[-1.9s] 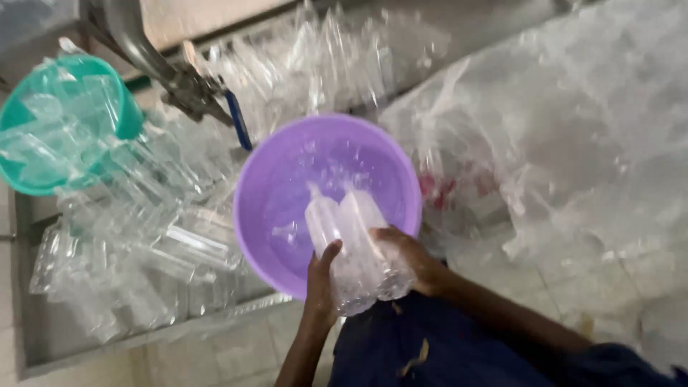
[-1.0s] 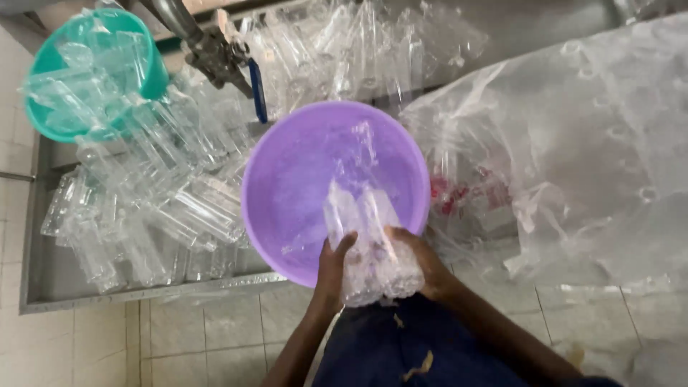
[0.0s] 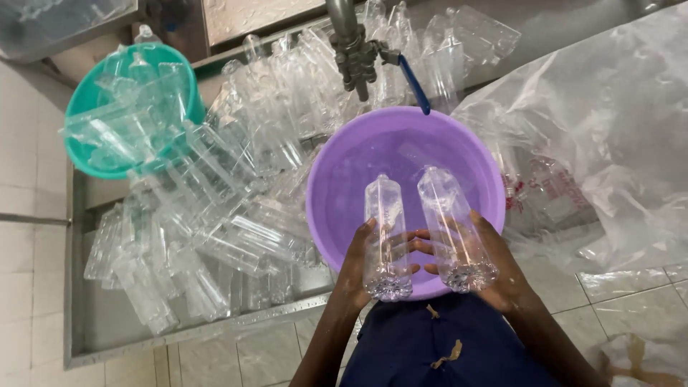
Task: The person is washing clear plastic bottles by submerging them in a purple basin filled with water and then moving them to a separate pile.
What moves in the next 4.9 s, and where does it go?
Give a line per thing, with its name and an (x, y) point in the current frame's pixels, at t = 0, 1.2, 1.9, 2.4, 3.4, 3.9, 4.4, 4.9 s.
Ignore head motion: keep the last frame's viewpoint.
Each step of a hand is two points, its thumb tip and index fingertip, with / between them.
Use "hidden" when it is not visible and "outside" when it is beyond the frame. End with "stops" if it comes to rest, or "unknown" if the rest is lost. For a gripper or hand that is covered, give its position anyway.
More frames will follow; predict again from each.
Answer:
clear plastic bottle: (386, 239) (387, 213) hidden hidden hidden hidden hidden hidden
clear plastic bottle: (454, 230) (458, 196) hidden hidden hidden hidden hidden hidden
clear plastic bottle: hidden hidden (386, 243) (386, 243) (417, 222) (408, 220) (410, 189) (419, 197)
clear plastic bottle: hidden hidden (426, 159) (426, 159) (454, 202) (453, 215) (454, 177) (465, 183)
left hand: (374, 223)/(405, 232) (364, 199)/(411, 201) (348, 120)/(342, 113) (398, 239)/(404, 249) (414, 200)/(398, 202) (410, 202)/(412, 203) (408, 176)/(417, 184) (421, 185)/(434, 196)
right hand: (475, 213)/(434, 224) (476, 174)/(426, 199) (391, 64)/(406, 57) (429, 181)/(443, 149) (451, 208)/(431, 206) (447, 204)/(435, 200) (461, 220)/(437, 191) (468, 229)/(446, 223)

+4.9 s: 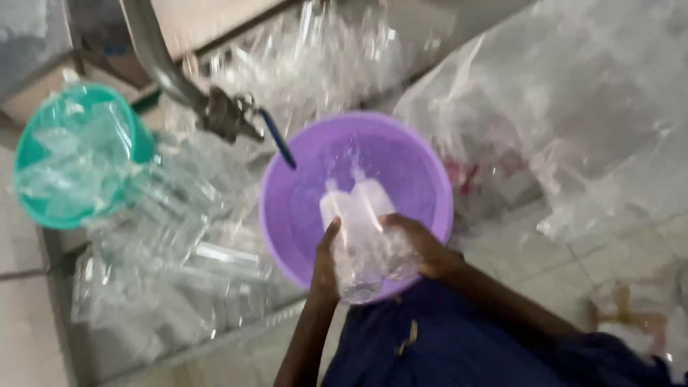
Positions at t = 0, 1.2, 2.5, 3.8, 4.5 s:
clear plastic bottle: (348, 243) (333, 312) (328, 305) (274, 278) hidden
clear plastic bottle: (385, 228) (364, 294) (348, 301) (297, 250) hidden
left hand: (346, 234)/(367, 236) (315, 282)/(344, 265) (298, 282)/(341, 270) (258, 271)/(271, 263) (194, 164)/(156, 174)
right hand: (394, 274)/(382, 262) (390, 327)/(381, 278) (368, 273)/(343, 284) (311, 247)/(325, 224) (335, 244)/(335, 231)

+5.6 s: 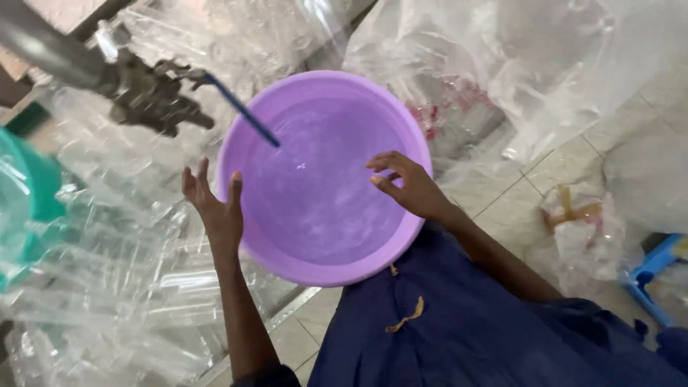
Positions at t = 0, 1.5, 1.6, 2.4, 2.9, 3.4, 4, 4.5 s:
clear plastic bottle: hidden (466, 107) (436, 120) (267, 203) (283, 188) stops
clear plastic bottle: hidden (464, 142) (444, 144) (295, 201) (288, 175) stops
clear plastic bottle: hidden (492, 142) (483, 146) (339, 165) (309, 150) stops
clear plastic bottle: hidden hidden hidden hidden hidden (489, 100) (371, 178) (371, 178)
left hand: (240, 175)/(204, 157) (457, 150)/(446, 164) (433, 167)/(434, 175) (305, 231)/(293, 232) (320, 212)/(271, 219) (322, 187)/(276, 190) (437, 104)/(431, 88) outside
right hand: (373, 176)/(370, 165) (518, 132)/(483, 139) (509, 144)/(475, 141) (347, 196)/(354, 153) (410, 115)/(431, 94) (509, 98)/(544, 38) (473, 98)/(474, 95) (512, 40)/(507, 14)

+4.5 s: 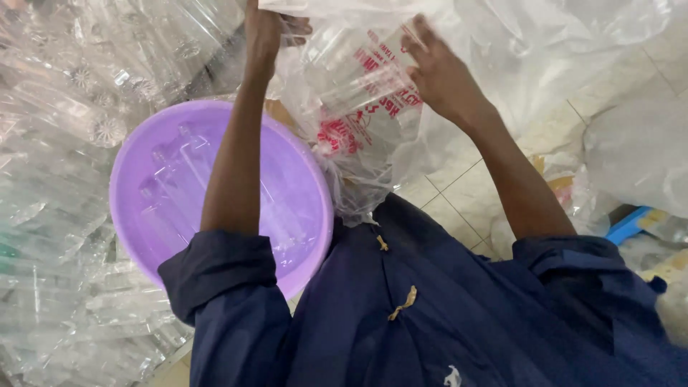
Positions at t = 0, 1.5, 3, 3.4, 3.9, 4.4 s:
clear plastic bottle: hidden (311, 176) (242, 185) (250, 213) (256, 219) (256, 216)
clear plastic bottle: hidden (345, 104) (274, 177) (333, 112) (380, 101) (338, 140)
left hand: outside/(287, 3) (299, 209)/(327, 179) (248, 228)/(206, 215) (244, 266)/(222, 241) (239, 278)/(223, 246) (242, 275)/(226, 243)
right hand: (410, 66)/(405, 34) (390, 124)/(368, 58) (266, 218)/(288, 162) (319, 161)/(348, 127) (367, 134)/(401, 105) (322, 181)/(325, 172)

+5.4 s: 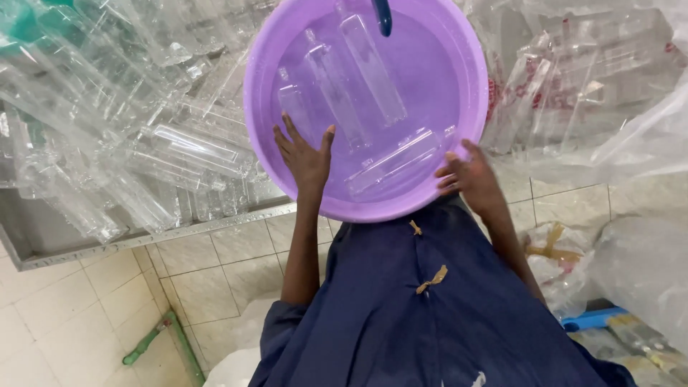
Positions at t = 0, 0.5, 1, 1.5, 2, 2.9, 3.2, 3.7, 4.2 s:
clear plastic bottle: (299, 118) (298, 113) (304, 115) (312, 124) (310, 136) (313, 114) stops
clear plastic bottle: (337, 94) (337, 94) (333, 99) (339, 112) (344, 129) (342, 106) stops
clear plastic bottle: (372, 67) (372, 67) (362, 76) (372, 94) (382, 116) (375, 96) stops
clear plastic bottle: (396, 161) (424, 126) (389, 48) (403, 78) (413, 98) (404, 80) (399, 79) stops
left hand: (338, 129)/(284, 115) (353, 101)/(294, 84) (352, 100)/(295, 76) (360, 103)/(314, 86) (363, 124)/(319, 106) (359, 103)/(322, 80) (356, 104)/(320, 81) stops
right hand: (457, 153)/(475, 138) (417, 126)/(473, 83) (349, 58)/(375, 3) (357, 95)/(371, 49) (366, 120)/(392, 74) (359, 96)/(376, 55) (356, 98)/(372, 59) stops

